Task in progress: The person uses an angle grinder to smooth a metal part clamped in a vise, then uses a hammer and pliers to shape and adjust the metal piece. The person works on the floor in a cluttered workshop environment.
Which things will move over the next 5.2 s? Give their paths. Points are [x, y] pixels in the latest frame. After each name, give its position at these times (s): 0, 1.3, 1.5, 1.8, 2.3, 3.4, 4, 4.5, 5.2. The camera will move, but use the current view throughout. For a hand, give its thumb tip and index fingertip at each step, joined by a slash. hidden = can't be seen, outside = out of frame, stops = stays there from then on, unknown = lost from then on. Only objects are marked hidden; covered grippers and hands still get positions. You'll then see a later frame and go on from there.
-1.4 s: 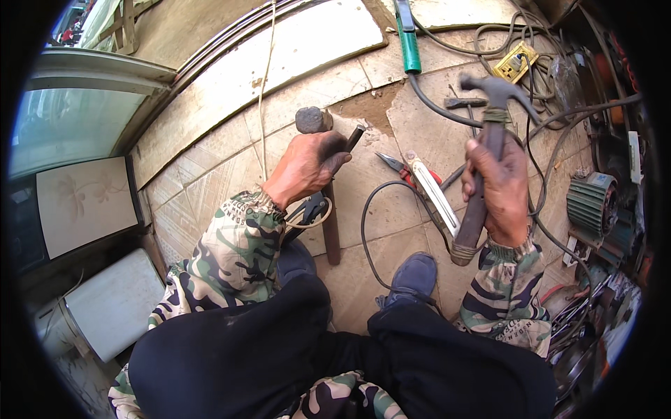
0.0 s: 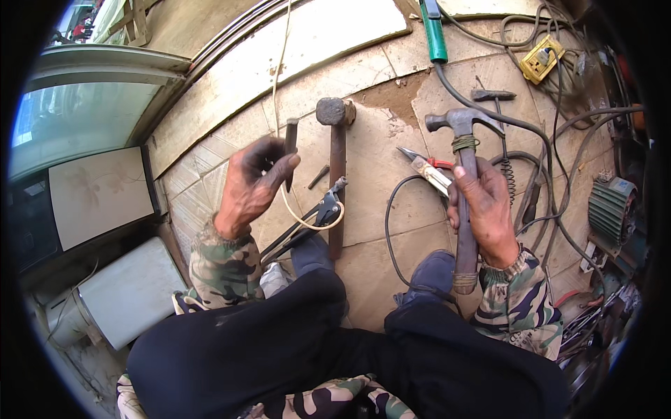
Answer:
claw hammer: [465, 183] [487, 159] [442, 189] [464, 191] [433, 205] [430, 205] [468, 181] [410, 205] [453, 176]
long pointed steel punch: [290, 154] [366, 156] [371, 166] [311, 141] [277, 201] hidden [298, 186] [377, 235] [412, 192]
black swing-arm lamp with white cord: [296, 233] [296, 233] [296, 233] [296, 233] [296, 233] [296, 233] [296, 233] [296, 233] [270, 248]
left hand: [300, 159]/[295, 154] [365, 166]/[361, 161] [365, 172]/[362, 163] [313, 155]/[312, 148] [301, 227]/[278, 201] [319, 228]/[308, 206] [300, 194]/[304, 184] [369, 250]/[370, 238] [317, 222]/[310, 211]
right hand: [460, 164]/[453, 177] [479, 142]/[467, 149] [454, 158]/[447, 170] [460, 169]/[451, 180] [424, 202]/[423, 207] [421, 203]/[421, 199] [447, 188]/[454, 180] [379, 232]/[393, 202] [428, 176]/[438, 159]

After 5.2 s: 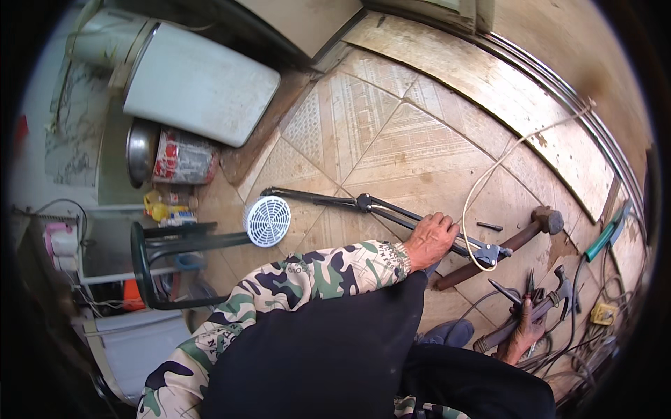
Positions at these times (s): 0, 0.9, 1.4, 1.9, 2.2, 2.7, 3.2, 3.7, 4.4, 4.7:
claw hammer: [533, 312] [537, 293] [546, 290] [543, 286] [539, 283] [537, 277] [543, 276] [548, 279] [548, 272] [545, 269]
long pointed steel punch: [507, 293] [517, 266] [527, 265] [524, 264] [520, 262] [518, 257] [523, 258] [527, 262] [536, 265] [536, 262]
black swing-arm lamp with white cord: [430, 230] [444, 224] [444, 218] [446, 227] [445, 228] [439, 227] stops
left hand: [445, 239]/[450, 229] [435, 230]/[440, 227] [437, 221]/[438, 220] [436, 228]/[437, 226] [435, 229]/[437, 228] [427, 231]/[434, 224] stops
right hand: [527, 298]/[535, 295] [539, 278]/[540, 280] [547, 272]/[548, 275] [543, 268]/[545, 271] [539, 264]/[540, 266] [536, 257]/[538, 261] [540, 259]/[545, 262] [541, 266]/[547, 269] [534, 267]/[554, 266] [534, 268]/[555, 265]

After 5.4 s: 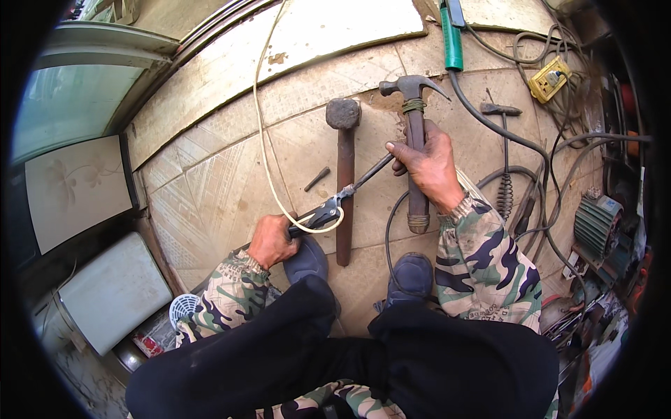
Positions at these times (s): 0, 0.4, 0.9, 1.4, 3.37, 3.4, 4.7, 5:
claw hammer: [416, 147] [423, 118] [418, 81] [417, 79] [403, 76] [404, 77] [400, 144] [392, 134]
long pointed steel punch: [375, 169] [376, 137] [371, 104] [377, 109] [369, 101] [369, 102] [363, 100] [386, 68]
black swing-arm lamp with white cord: [294, 227] [282, 206] [279, 183] [285, 189] [282, 181] [283, 181] [290, 176] [292, 176]
left hand: [295, 236]/[295, 225] [287, 211]/[290, 204] [284, 187]/[282, 183] [290, 196]/[296, 180] [283, 186]/[285, 177] [284, 186]/[285, 177] [283, 184]/[290, 165] [293, 185]/[298, 170]
right hand: [389, 143]/[402, 138] [393, 115]/[409, 112] [388, 74]/[403, 71] [388, 72]/[402, 73] [379, 70]/[390, 70] [379, 71]/[391, 71] [408, 164]/[413, 134] [418, 137]/[426, 130]

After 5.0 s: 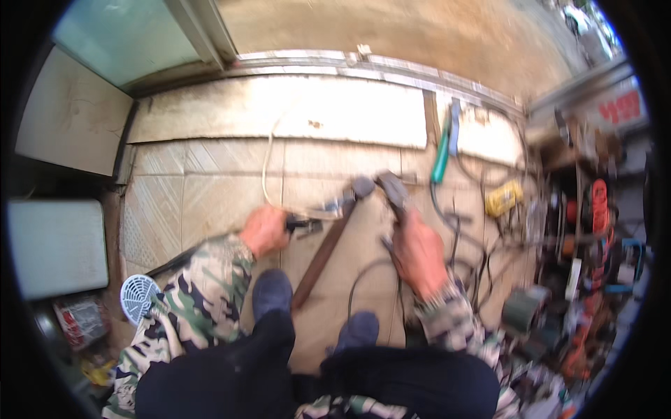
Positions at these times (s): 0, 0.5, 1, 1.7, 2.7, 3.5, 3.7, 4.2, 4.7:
claw hammer: [403, 215] [393, 267] [362, 288] stops
long pointed steel punch: [396, 170] [436, 142] [436, 142] [434, 141] [399, 190] [380, 190] stops
black swing-arm lamp with white cord: [289, 223] [273, 240] [269, 239] [275, 245] [278, 230] [280, 231] [280, 230] [281, 226] [284, 225]
left hand: [288, 230]/[294, 220] [280, 242]/[276, 237] [274, 242]/[270, 237] [274, 249]/[272, 241] [280, 236]/[284, 228] [284, 234]/[285, 228] [282, 233]/[285, 226] stops
right hand: [408, 223]/[415, 219] [383, 265]/[386, 269] [361, 287]/[371, 284] [433, 156]/[433, 158] [409, 186]/[404, 191] [388, 181]/[389, 192] [388, 179]/[388, 189] [388, 175]/[387, 183] [411, 172]/[400, 188]

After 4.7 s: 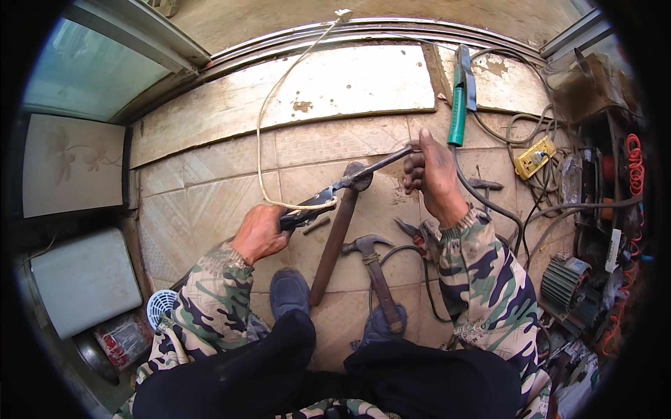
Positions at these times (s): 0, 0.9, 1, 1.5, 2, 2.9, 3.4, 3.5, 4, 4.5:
claw hammer: [379, 278] [486, 176] [460, 180] [466, 182] [413, 210] [401, 260] [382, 276] [383, 273] [385, 277] [389, 283]
long pointed steel punch: [380, 164] [381, 161] [379, 164] [384, 165] [387, 158] [410, 99] stops
black swing-arm lamp with white cord: [285, 220] [286, 219] [284, 220] [290, 222] [292, 218] [267, 233] [263, 244] [252, 251] [242, 276] [254, 285]
left hand: [284, 227]/[288, 216] [283, 226]/[287, 215] [283, 225]/[288, 216] [284, 226]/[289, 216] [288, 225]/[290, 212] [270, 233]/[262, 228] [272, 246]/[262, 241] [268, 256]/[260, 250] [256, 280]/[244, 274] [268, 290]/[253, 277]
right hand: [415, 138]/[407, 159] [464, 173]/[468, 172] [452, 181]/[454, 177] [450, 183]/[454, 180] [408, 223]/[416, 205] [390, 259]/[396, 266] [374, 281]/[390, 278] [373, 279]/[388, 273] [355, 260]/[364, 257] [351, 270]/[356, 263]

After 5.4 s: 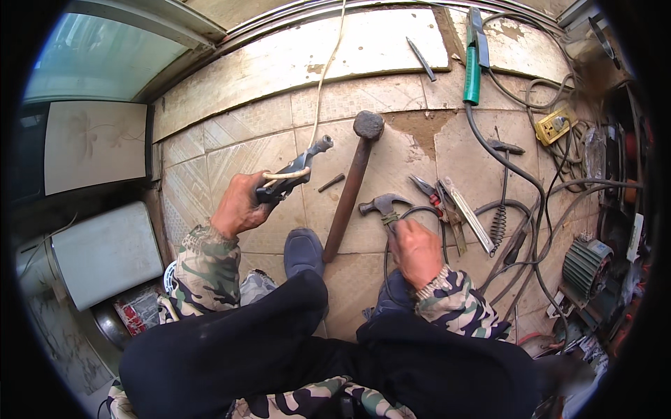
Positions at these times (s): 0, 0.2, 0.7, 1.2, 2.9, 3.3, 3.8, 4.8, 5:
black swing-arm lamp with white cord: [264, 193] [264, 197] [272, 207] [274, 220] [282, 222] stops
short dark metal pin: [331, 182] [331, 182] [347, 177] [372, 169] [378, 176] stops
left hand: [275, 197]/[278, 186] [270, 205]/[271, 195] [282, 212]/[282, 198] [282, 223]/[280, 212] stops
right hand: [389, 236]/[397, 234] [336, 218]/[337, 210] [345, 192]/[342, 185] [381, 168]/[375, 160] [383, 172]/[380, 173] [386, 172]/[380, 175] [389, 180]/[381, 176] stops

